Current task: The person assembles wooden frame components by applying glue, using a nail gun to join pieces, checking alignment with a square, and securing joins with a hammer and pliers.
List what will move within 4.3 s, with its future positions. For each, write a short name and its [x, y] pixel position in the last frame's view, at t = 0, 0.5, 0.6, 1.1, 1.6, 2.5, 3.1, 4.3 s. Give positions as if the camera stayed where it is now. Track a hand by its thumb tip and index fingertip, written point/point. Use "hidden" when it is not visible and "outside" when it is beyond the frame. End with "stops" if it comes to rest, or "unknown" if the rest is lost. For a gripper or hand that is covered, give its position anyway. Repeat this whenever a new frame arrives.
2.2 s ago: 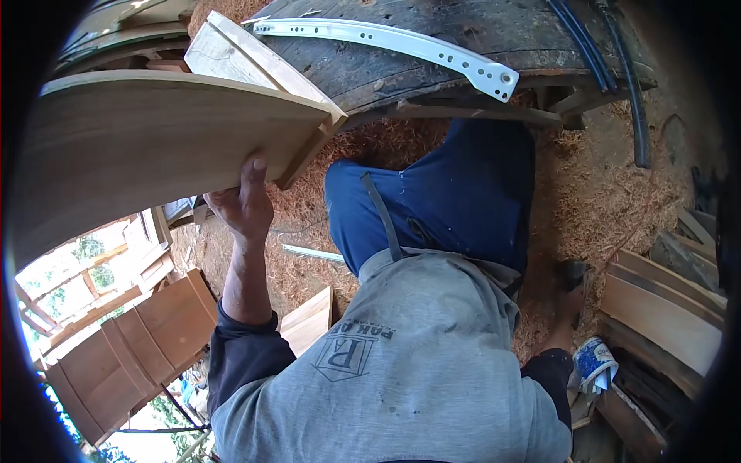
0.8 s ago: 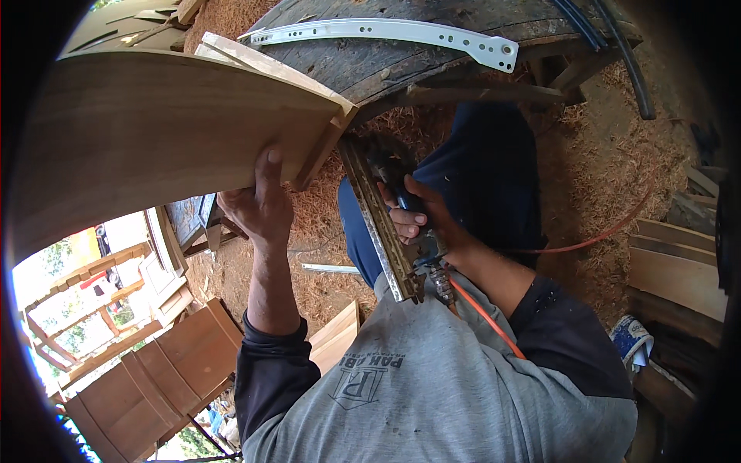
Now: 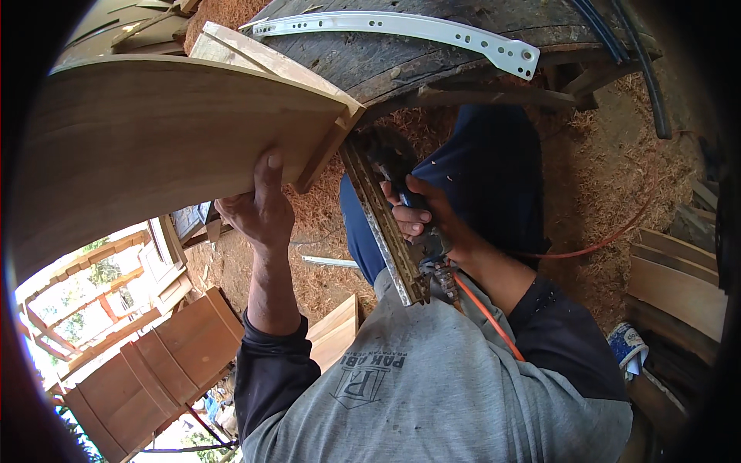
L-shaped wooden board assembly: [220, 127] [233, 129] [235, 130] [209, 103] [309, 127] [315, 142] [317, 137] [154, 152]
pneumatic nail gun with orange hose: [394, 211] [393, 212] [395, 212] [416, 211] [472, 220] [470, 283] [472, 284] [413, 200]
left hand: [271, 151]/[262, 142] [271, 150]/[260, 141] [268, 151]/[258, 140] [296, 144]/[286, 134] [335, 182]/[273, 167] [324, 193]/[300, 172] [322, 187]/[308, 170] [182, 176]/[145, 125]
right hand: [411, 174]/[388, 184] [413, 179]/[371, 185] [414, 175]/[372, 182] [426, 178]/[415, 198] [456, 176]/[431, 196] [469, 184]/[445, 208] [473, 188]/[450, 211] [418, 175]/[382, 187]

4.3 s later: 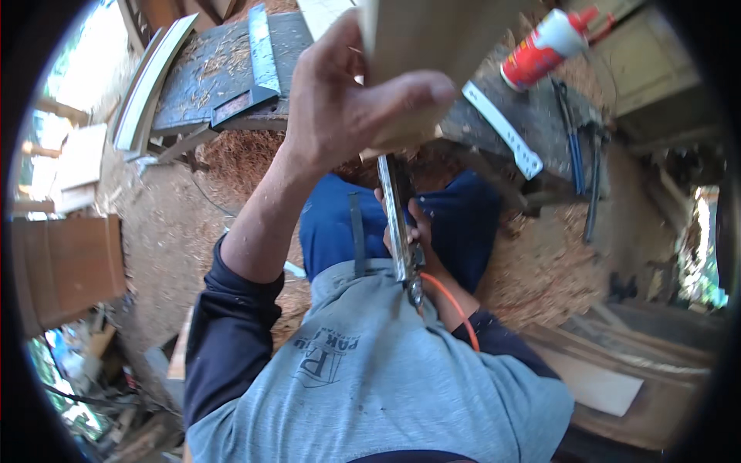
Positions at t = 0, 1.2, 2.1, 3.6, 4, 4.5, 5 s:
L-shaped wooden board assembly: [423, 52] hidden [419, 93] [430, 39] [310, 100] [424, 124] [430, 128]
pneumatic nail gun with orange hose: [398, 220] [388, 221] [386, 221] [412, 224] [516, 284] [535, 346] [503, 325]
right hand: [415, 203]/[377, 198] [405, 200]/[382, 193] [403, 200]/[386, 197] [423, 210]/[400, 209] [532, 269]/[499, 251] [547, 324]/[550, 321] [488, 300]/[498, 289]

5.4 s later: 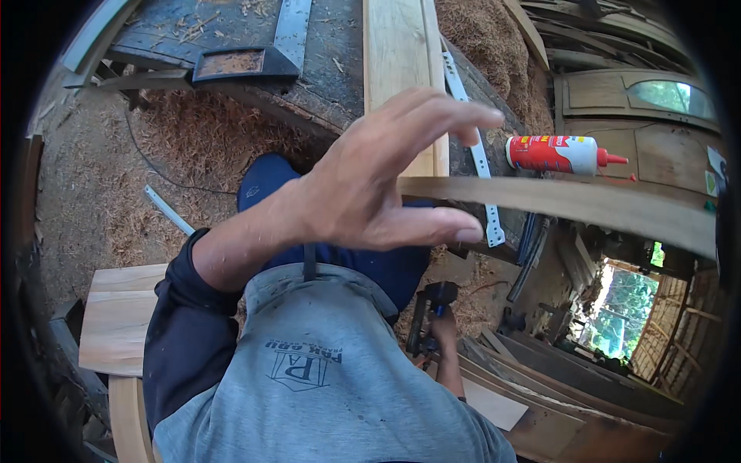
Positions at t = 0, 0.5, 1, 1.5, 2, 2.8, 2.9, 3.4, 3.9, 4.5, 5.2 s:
L-shaped wooden board assembly: [463, 191] [463, 191] [505, 164] [486, 148] [490, 164] [497, 168] [496, 166] [469, 134] [500, 135] [481, 138] [489, 159]
pneumatic nail gun with orange hose: [431, 318] [405, 296] [344, 244] [341, 242] [341, 243] [337, 236] [338, 235] [342, 238] [363, 238] [354, 237] [351, 236]
left hand: [462, 238]/[501, 116] [584, 198]/[594, 50] [538, 156]/[506, 85] [522, 131]/[494, 57] [542, 137]/[520, 70] [532, 154]/[513, 86] [531, 151]/[511, 84] [465, 122]/[480, 74] [507, 135]/[490, 90] [477, 134]/[495, 86] [516, 136]/[500, 101]
right hand: [432, 314]/[440, 308] [438, 280]/[407, 270] [374, 228]/[350, 222] [373, 226]/[346, 218] [373, 230]/[346, 217] [365, 222]/[341, 208] [365, 221]/[342, 207] [369, 220]/[356, 218] [383, 228]/[360, 223] [376, 224]/[358, 212] [375, 222]/[359, 214]

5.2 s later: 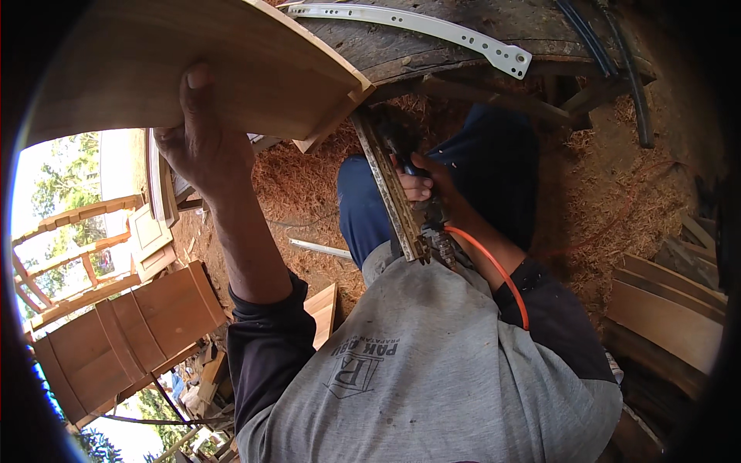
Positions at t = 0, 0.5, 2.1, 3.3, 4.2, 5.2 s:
L-shaped wooden board assembly: [243, 72] [244, 74] [318, 98] [286, 33] [189, 122] [210, 161]
white metal drawer slide: [417, 22] [417, 22] [417, 22] [417, 22] [417, 22] outside
steel try square with black handle: hidden hidden [236, 138] [236, 138] [182, 143] [167, 184]
left hand: [196, 72]/[198, 65] [201, 74]/[200, 68] [329, 159]/[299, 122] [296, 139]/[283, 124] [207, 159]/[196, 156] [226, 171]/[204, 170]
right hand: [415, 155]/[388, 159] [415, 156]/[385, 160] [573, 257]/[581, 247] [377, 103]/[330, 56] [254, 179]/[233, 150] [492, 22]/[493, 7]

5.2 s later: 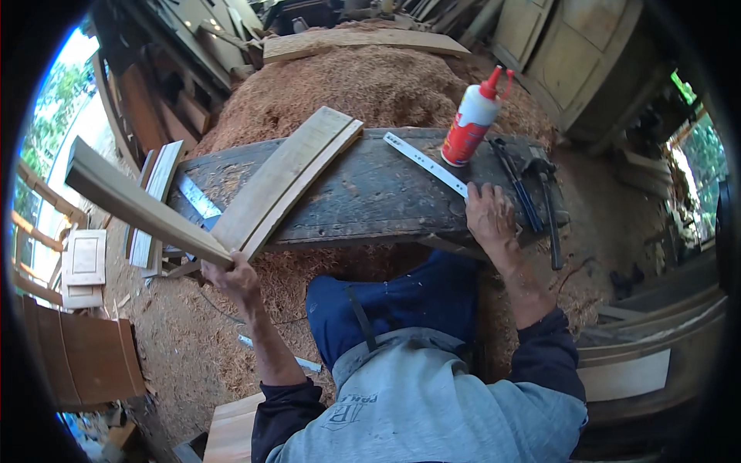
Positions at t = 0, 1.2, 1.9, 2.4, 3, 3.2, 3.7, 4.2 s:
L-shaped wooden board assembly: [220, 237] [219, 229] [233, 209] stops
blue-handled pincers: [516, 185] [518, 163] [333, 205] [274, 177] [254, 154] [268, 168] [276, 190] [272, 183]
left hand: [233, 254]/[210, 243] [229, 251]/[228, 247] [237, 216]/[233, 212] [237, 218]/[234, 215] [237, 216]/[234, 215] [237, 215]/[236, 216] [241, 214]/[238, 217] [242, 218]/[242, 220]
right hand: [473, 198]/[476, 187] [532, 191]/[537, 178] [371, 202]/[364, 202] [293, 171]/[291, 178] [269, 166]/[283, 172] [290, 175]/[302, 168] [313, 209]/[312, 193] [299, 187]/[308, 190]

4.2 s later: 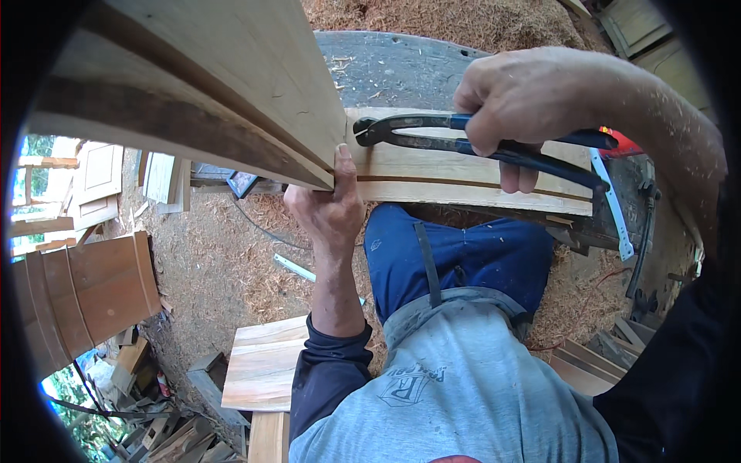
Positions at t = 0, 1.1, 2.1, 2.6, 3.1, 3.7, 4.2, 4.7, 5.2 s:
L-shaped wooden board assembly: [318, 127] [318, 124] [321, 120] [318, 134] [322, 146] stops
blue-handled pincers: [475, 137] [459, 89] [448, 115] [470, 128] [433, 109] [387, 78] [410, 68] [412, 64] [412, 55]
left hand: [343, 146]/[336, 146] [344, 146]/[337, 145] [341, 146]/[333, 142] [354, 177]/[311, 176] [436, 116]/[404, 71] [418, 64]/[386, 31] [427, 53]/[417, 23] [427, 39]/[417, 20] [438, 27]/[414, 19]
right hand: [491, 144]/[491, 147] [418, 103]/[432, 113] [498, 146]/[491, 120] [431, 115]/[460, 129] [402, 79]/[460, 76] [449, 89]/[516, 37] [487, 53]/[480, 17] [473, 19]/[486, 8] [452, 20]/[485, 5]

